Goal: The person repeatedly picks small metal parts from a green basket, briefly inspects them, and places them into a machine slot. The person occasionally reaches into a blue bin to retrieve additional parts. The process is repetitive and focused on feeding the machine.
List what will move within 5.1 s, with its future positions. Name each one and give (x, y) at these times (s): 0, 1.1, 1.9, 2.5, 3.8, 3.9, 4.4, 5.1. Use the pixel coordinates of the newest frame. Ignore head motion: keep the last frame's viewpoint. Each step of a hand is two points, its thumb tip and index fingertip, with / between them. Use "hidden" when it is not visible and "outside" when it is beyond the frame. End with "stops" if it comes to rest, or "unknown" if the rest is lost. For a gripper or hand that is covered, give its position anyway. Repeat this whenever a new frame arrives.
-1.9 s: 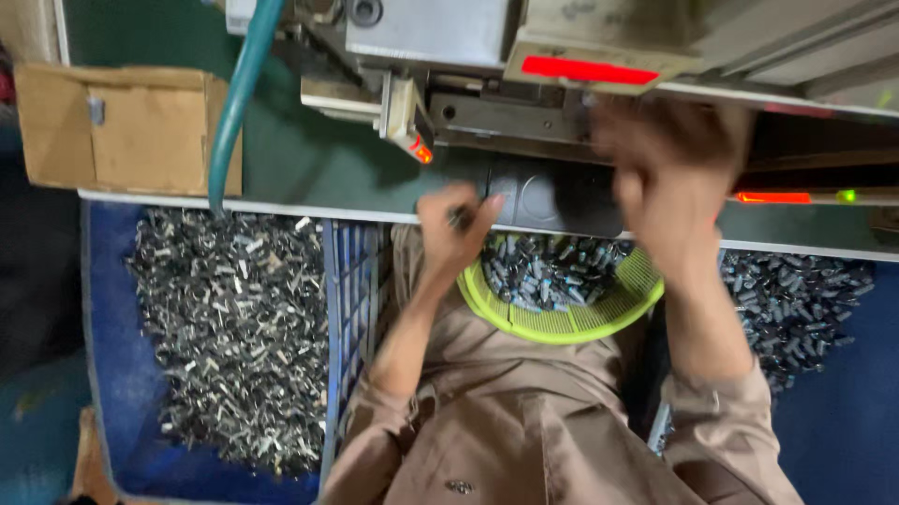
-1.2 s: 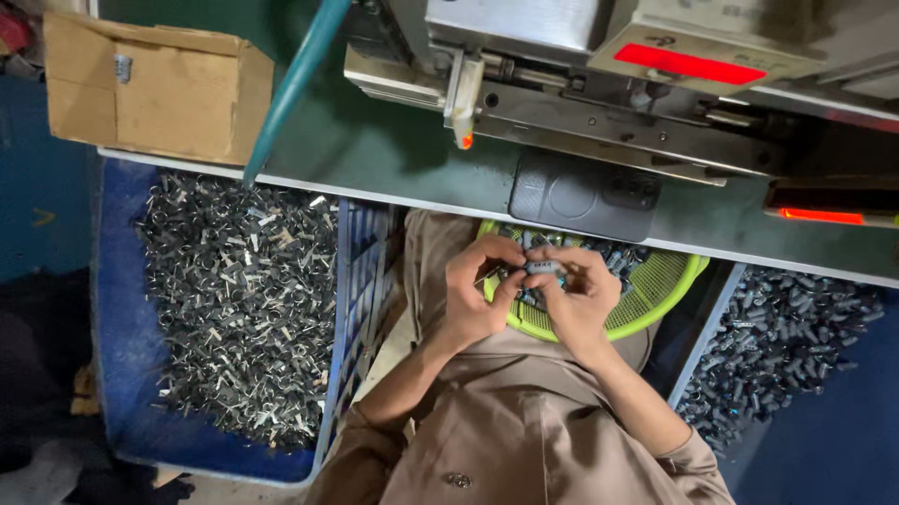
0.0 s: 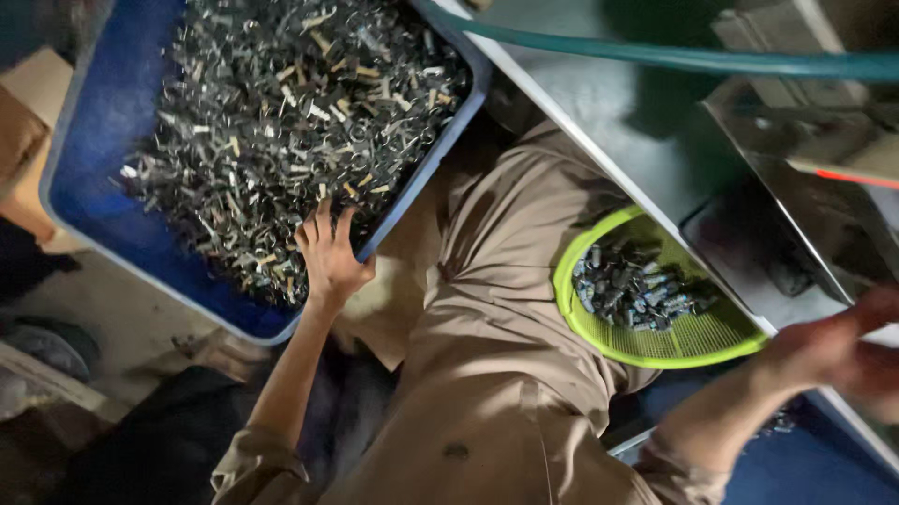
small grey-blue cylindrical part: hidden hidden hidden hidden (682, 323) (668, 322) (695, 307) hidden
left hand: (369, 248)/(351, 201) (378, 254)/(350, 207) (374, 258)/(356, 209) (446, 270)/(435, 235) (671, 347)/(697, 343) (673, 375)/(687, 366) (630, 318)/(622, 329) (667, 332)/(675, 322)
right hand: (852, 299)/(883, 294) (540, 441)/(570, 434) (612, 272)/(654, 243) (626, 280)/(662, 268) (651, 316)/(676, 314) (663, 330)/(677, 321) (696, 329)/(717, 320) (656, 328)/(680, 333)

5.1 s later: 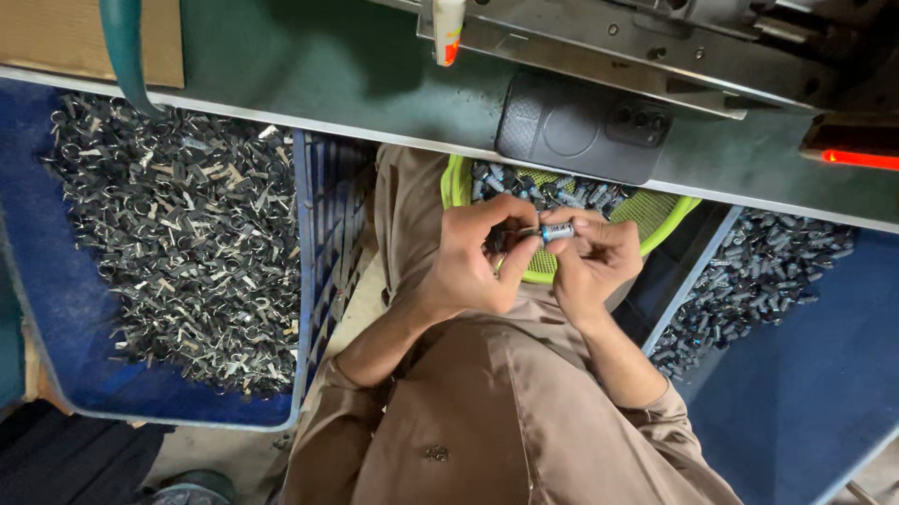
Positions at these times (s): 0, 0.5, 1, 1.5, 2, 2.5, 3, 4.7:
small grey-blue cylindrical part: (558, 231) (644, 198) hidden hidden hidden hidden hidden hidden
small grey-blue cylindrical part: hidden hidden hidden (559, 230) (565, 241) outside outside hidden
left hand: (532, 239)/(528, 227) (482, 265)/(484, 246) (513, 198)/(526, 173) (543, 233)/(538, 217) (509, 282)/(528, 270) (519, 244)/(523, 242) (508, 224)/(503, 219) (517, 190)/(515, 183)
right hand: (554, 235)/(584, 227) (633, 178)/(669, 166) (702, 56)/(698, 63) (563, 227)/(564, 216) (567, 244)/(577, 230) outside (732, 12)/(703, 3) outside

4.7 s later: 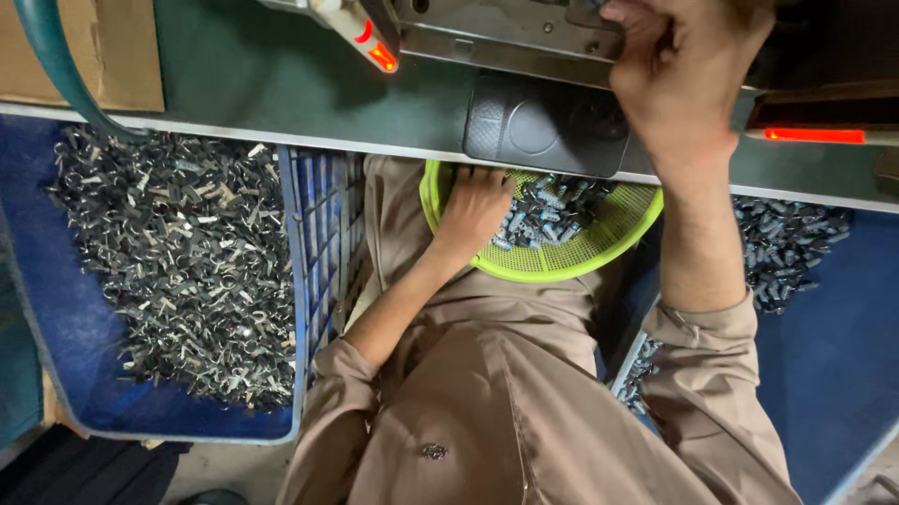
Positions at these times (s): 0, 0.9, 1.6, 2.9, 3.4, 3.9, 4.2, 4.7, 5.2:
small grey-blue cylindrical part: hidden (541, 220) outside hidden hidden hidden hidden hidden hidden
small grey-blue cylindrical part: hidden hidden hidden hidden hidden hidden (536, 242) (579, 222) (653, 47)
left hand: (501, 195)/(498, 188) (520, 243)/(530, 230) (505, 250)/(515, 256) (399, 280)/(381, 258) (500, 209)/(508, 194) (528, 202)/(531, 192) (528, 231)/(523, 221) (526, 258)/(525, 250) (492, 233)/(508, 243)
right hand: outside (549, 223)/(559, 214) outside (535, 230)/(552, 214) unknown

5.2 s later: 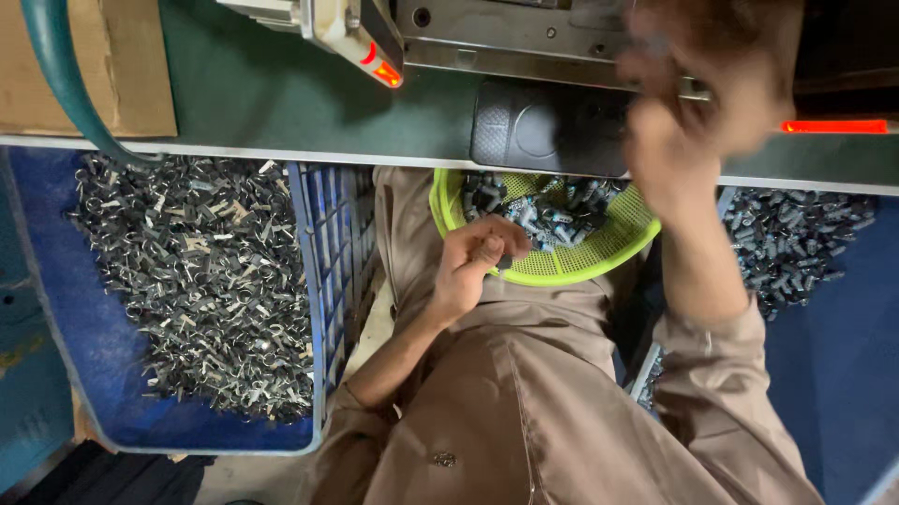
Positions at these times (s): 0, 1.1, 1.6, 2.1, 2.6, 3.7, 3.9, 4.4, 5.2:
small grey-blue cylindrical part: hidden hidden hidden hidden hidden (561, 228) (616, 163) (601, 6) hidden
left hand: (500, 240)/(517, 248) (515, 235)/(527, 225) (512, 240)/(507, 222) (569, 190)/(572, 171) (558, 184)/(561, 170) (509, 273)/(518, 264) (499, 234)/(498, 223) (493, 248)/(499, 260) (526, 232)/(530, 223)
right hand: (655, 69)/(672, 58) (549, 227)/(569, 216) (650, 80)/(650, 93) (648, 93)/(626, 92) (564, 210)/(570, 192) (561, 223)/(574, 215) (624, 152)/(658, 150) (653, 22)/(623, 8) (548, 226)/(571, 216)

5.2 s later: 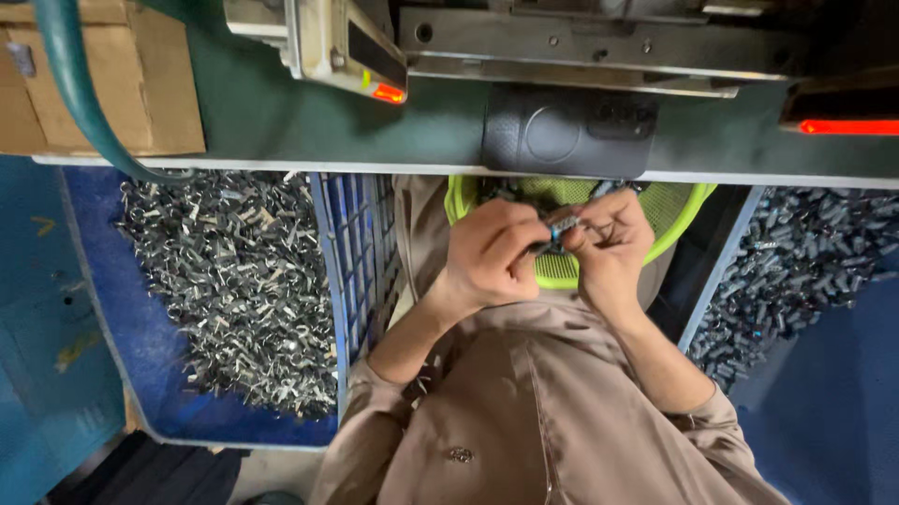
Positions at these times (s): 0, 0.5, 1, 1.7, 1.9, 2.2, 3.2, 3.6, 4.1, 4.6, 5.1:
small grey-blue cylindrical part: (562, 229) (665, 140) hidden hidden hidden hidden hidden hidden hidden hidden hidden
small grey-blue cylindrical part: hidden hidden hidden (581, 227) (567, 246) (612, 202) hidden hidden hidden hidden hidden
left hand: (539, 236)/(542, 227) (495, 249)/(491, 238) (560, 224)/(567, 211) (567, 238)/(558, 228) (556, 268)/(547, 255) (515, 296)/(506, 290) (547, 246)/(540, 232) (468, 288)/(469, 272) (521, 179)/(520, 175) (540, 229)/(525, 213) (555, 238)/(543, 227)
right hand: (565, 227)/(588, 217) (638, 137)/(646, 150) unknown

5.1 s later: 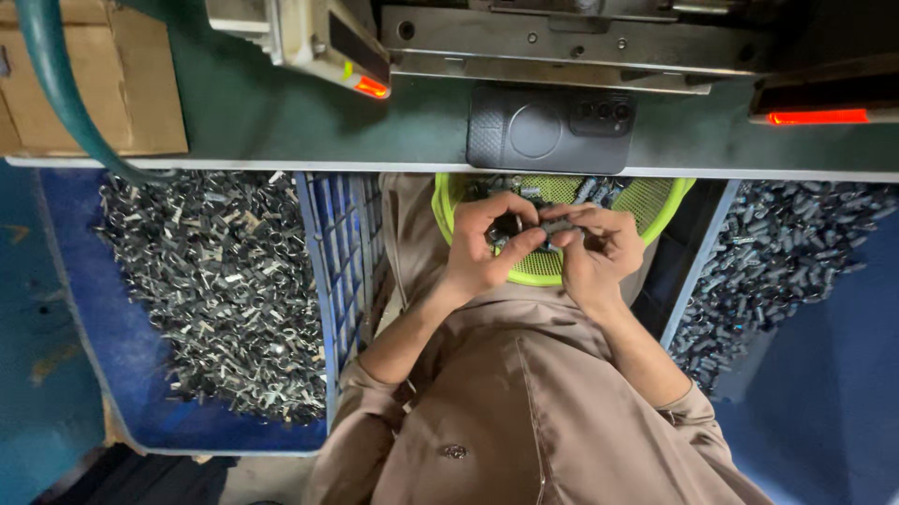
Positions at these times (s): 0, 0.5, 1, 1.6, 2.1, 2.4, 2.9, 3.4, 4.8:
small grey-blue cylindrical part: (558, 226) (611, 149) outside hidden hidden hidden hidden hidden hidden
small grey-blue cylindrical part: hidden hidden hidden (549, 226) (566, 209) hidden hidden hidden hidden
small grey-blue cylindrical part: hidden hidden hidden hidden hidden hidden hidden (558, 226) (640, 97)
left hand: (539, 235)/(527, 224) (500, 225)/(497, 217) (523, 227)/(527, 241) (535, 232)/(525, 222) (360, 308)/(375, 298) (521, 260)/(519, 249) (608, 189)/(597, 191) (547, 230)/(534, 219) (475, 222)/(482, 219)
right hand: (568, 227)/(583, 221) (617, 142)/(646, 144) (636, 18)/(611, 20) (553, 227)/(567, 216) (559, 187)/(583, 175) outside/(631, 5) (619, 207)/(624, 207) (564, 230)/(575, 199) (648, 93)/(671, 86)

